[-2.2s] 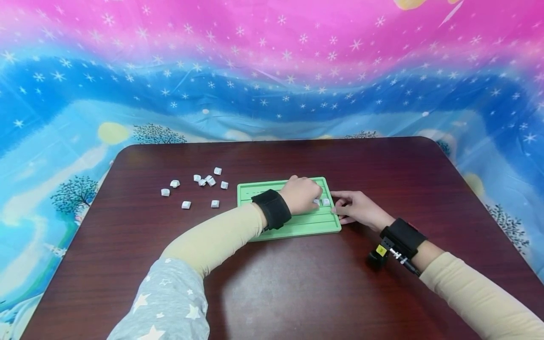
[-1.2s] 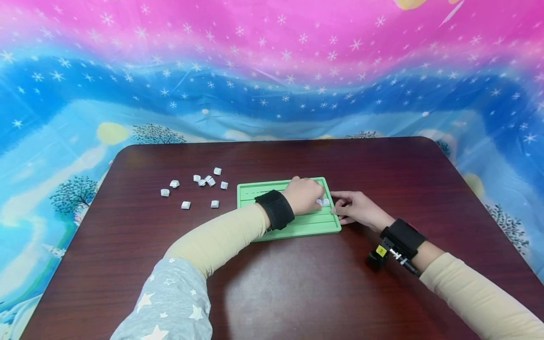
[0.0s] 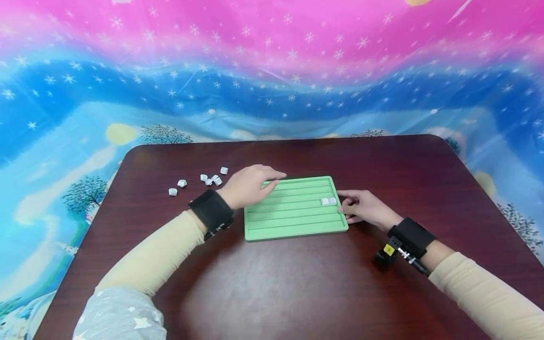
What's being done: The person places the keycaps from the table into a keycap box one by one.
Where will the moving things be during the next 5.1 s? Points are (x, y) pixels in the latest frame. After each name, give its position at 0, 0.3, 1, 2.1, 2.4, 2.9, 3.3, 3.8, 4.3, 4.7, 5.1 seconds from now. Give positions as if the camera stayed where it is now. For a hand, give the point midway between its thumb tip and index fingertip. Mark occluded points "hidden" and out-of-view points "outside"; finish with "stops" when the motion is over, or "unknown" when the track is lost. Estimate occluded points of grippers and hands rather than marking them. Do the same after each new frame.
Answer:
white keycap: hidden hidden (222, 203) (226, 195) (236, 193) (247, 191) (255, 195) (266, 191) (280, 193) (287, 196) (294, 197)
left hand: (285, 181) (256, 182) (225, 203) (230, 197) (239, 195) (251, 194) (259, 197) (270, 194) (284, 197) (291, 200) (298, 202)

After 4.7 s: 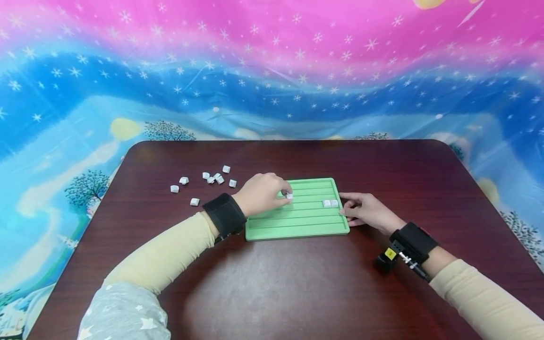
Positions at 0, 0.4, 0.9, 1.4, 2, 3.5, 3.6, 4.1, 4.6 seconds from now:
white keycap: (290, 196) (297, 198) (301, 199) (307, 199) (312, 199) (318, 202) stops
left hand: (294, 201) (301, 203) (306, 203) (311, 203) (316, 202) (320, 205) stops

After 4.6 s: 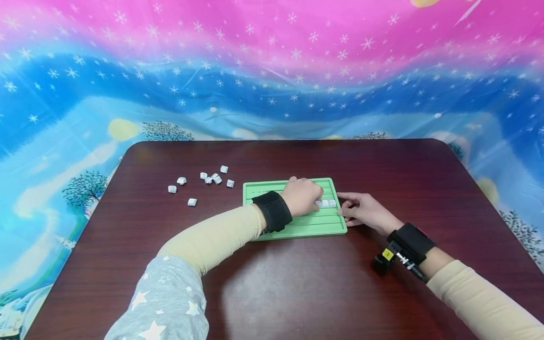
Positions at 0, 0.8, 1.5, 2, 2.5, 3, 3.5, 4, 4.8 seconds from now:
white keycap: (192, 202) (192, 202) (192, 202) (192, 202) (192, 202) (192, 202) (193, 201) (193, 201) (207, 194)
left hand: (320, 206) (321, 206) (315, 194) (270, 188) (223, 190) (198, 199) (197, 203) (198, 202) (212, 197)

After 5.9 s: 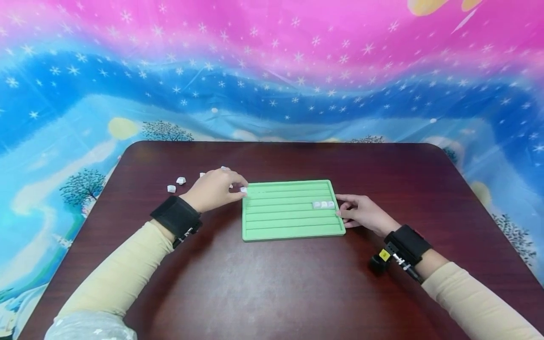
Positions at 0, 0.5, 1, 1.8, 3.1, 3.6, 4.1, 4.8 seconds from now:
white keycap: (244, 190) (250, 189) (265, 191) (278, 195) (300, 199) (305, 203) (309, 203) (311, 204)
left hand: (249, 192) (256, 191) (269, 194) (282, 199) (304, 202) (310, 206) stops

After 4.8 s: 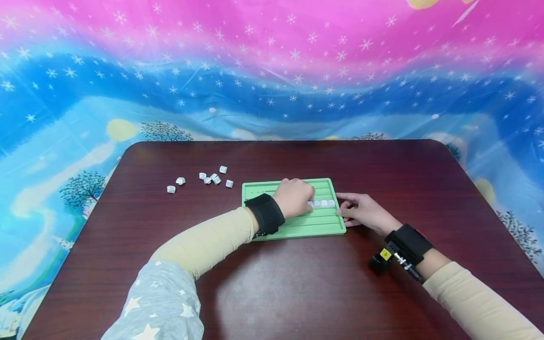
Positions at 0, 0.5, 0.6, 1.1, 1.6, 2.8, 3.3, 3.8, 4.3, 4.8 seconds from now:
left hand: (313, 206) (312, 207) (313, 207) (313, 205) (295, 194) (232, 186) (233, 183) (232, 184) (231, 183) (236, 182)

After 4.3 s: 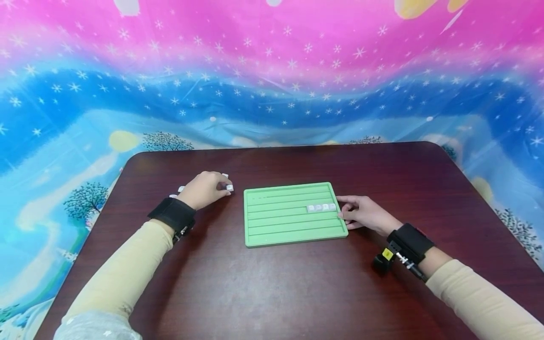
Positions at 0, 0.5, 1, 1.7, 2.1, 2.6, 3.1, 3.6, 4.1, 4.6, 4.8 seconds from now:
white keycap: (230, 187) (234, 187) (240, 187) (248, 192) (253, 195) (261, 194) (270, 196) (277, 198) (285, 201) (290, 202) (290, 202)
left hand: (232, 190) (237, 188) (243, 189) (252, 195) (257, 197) (266, 197) (274, 200) (281, 200) (289, 203) (294, 203) (294, 204)

